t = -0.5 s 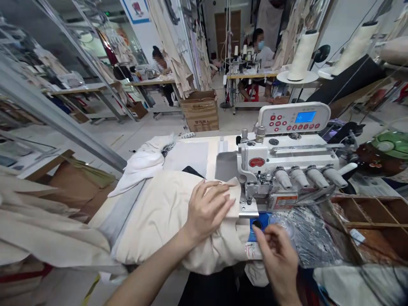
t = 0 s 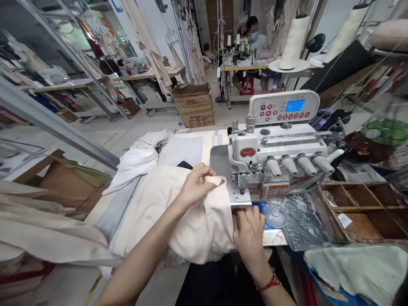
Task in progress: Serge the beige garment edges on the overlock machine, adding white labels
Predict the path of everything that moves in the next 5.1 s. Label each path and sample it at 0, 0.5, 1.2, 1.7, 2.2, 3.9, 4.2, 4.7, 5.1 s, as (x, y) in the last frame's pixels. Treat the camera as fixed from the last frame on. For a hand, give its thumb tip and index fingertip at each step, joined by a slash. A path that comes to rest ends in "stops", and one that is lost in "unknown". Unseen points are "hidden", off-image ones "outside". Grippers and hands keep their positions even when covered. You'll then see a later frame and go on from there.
beige garment: (182, 212) (177, 219) (176, 214) (180, 217) (182, 218) (181, 211) stops
small white label: hidden hidden hidden hidden hidden (209, 233) (234, 253) (239, 254) (235, 254)
left hand: (221, 180)/(212, 181) (214, 216)/(220, 217) (230, 205)/(237, 206) (227, 189)/(229, 190) (233, 186)/(232, 186) (221, 251)/(236, 252) (228, 265)/(231, 258) (237, 257)/(238, 267) (238, 256)/(237, 260)
right hand: (238, 214)/(233, 217) (244, 198)/(240, 196) (216, 239)/(213, 237) (223, 229)/(233, 249) (238, 232)/(241, 255) unknown

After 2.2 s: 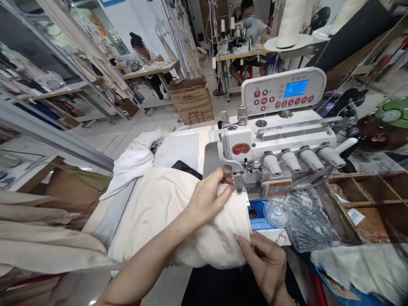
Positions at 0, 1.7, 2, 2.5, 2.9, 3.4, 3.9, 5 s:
small white label: hidden (204, 240) (231, 263) (236, 264) (232, 263) (230, 269) (239, 213) hidden
left hand: (230, 186)/(228, 185) (217, 260)/(233, 261) (222, 280)/(229, 268) (233, 269)/(237, 276) (235, 267)/(236, 269) (234, 268)/(232, 276) (233, 211)/(228, 221) (215, 223)/(211, 210)

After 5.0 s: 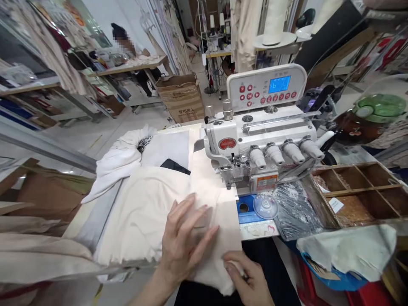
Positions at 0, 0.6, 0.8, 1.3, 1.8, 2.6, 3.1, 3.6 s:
beige garment: (172, 217) (178, 220) (178, 221) (184, 218) (195, 208) (194, 198) (190, 201) (187, 208)
left hand: (205, 217)/(199, 204) (183, 232)/(182, 226) (183, 232)/(183, 226) (181, 193)/(186, 199) (202, 128)/(201, 135) (166, 187)/(168, 175) (186, 215)/(186, 202) (179, 253)/(170, 254)
right hand: (228, 264)/(223, 258) (242, 280)/(249, 266) (241, 278)/(242, 293) (236, 269)/(239, 288) unknown

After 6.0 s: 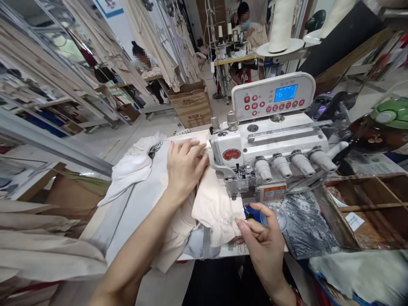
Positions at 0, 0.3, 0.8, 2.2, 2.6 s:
beige garment: (198, 208) (188, 199) (188, 194) (175, 192) (157, 245)
left hand: (207, 153)/(207, 149) (228, 224)/(239, 213) (222, 214)/(234, 214) (183, 237)/(178, 219) outside/(107, 303)
right hand: (238, 222)/(246, 210) (238, 216)/(246, 205) (241, 223)/(230, 210) (223, 217)/(211, 206) (219, 219)/(215, 203)

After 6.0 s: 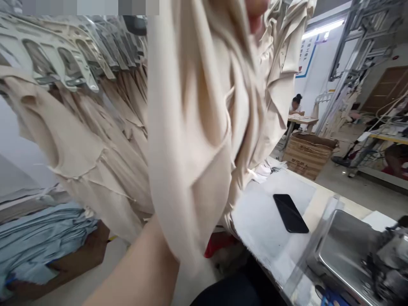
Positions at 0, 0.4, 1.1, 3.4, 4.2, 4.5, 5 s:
beige garment: hidden (256, 262) (249, 234) (261, 285) (255, 253) (250, 252) (245, 253)

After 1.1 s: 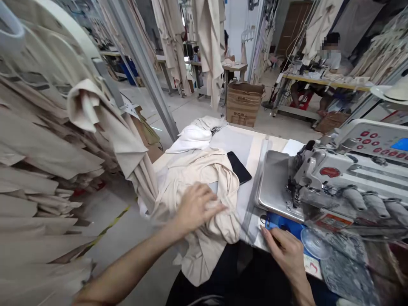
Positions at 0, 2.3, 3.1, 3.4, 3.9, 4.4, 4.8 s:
beige garment: (201, 208) (222, 244) (212, 221) (206, 224) (199, 233) (191, 273) (225, 270)
left hand: (218, 199)/(213, 199) outside (195, 173)/(190, 171) (192, 165)/(196, 161) (190, 175)/(189, 177) (182, 185)/(194, 185) (254, 203)/(233, 200)
right hand: (264, 229)/(271, 246) (227, 245)/(221, 239) (232, 216)/(233, 218) (223, 219)/(216, 224) (188, 238)/(200, 241) (187, 203)/(183, 207) (242, 232)/(236, 237)

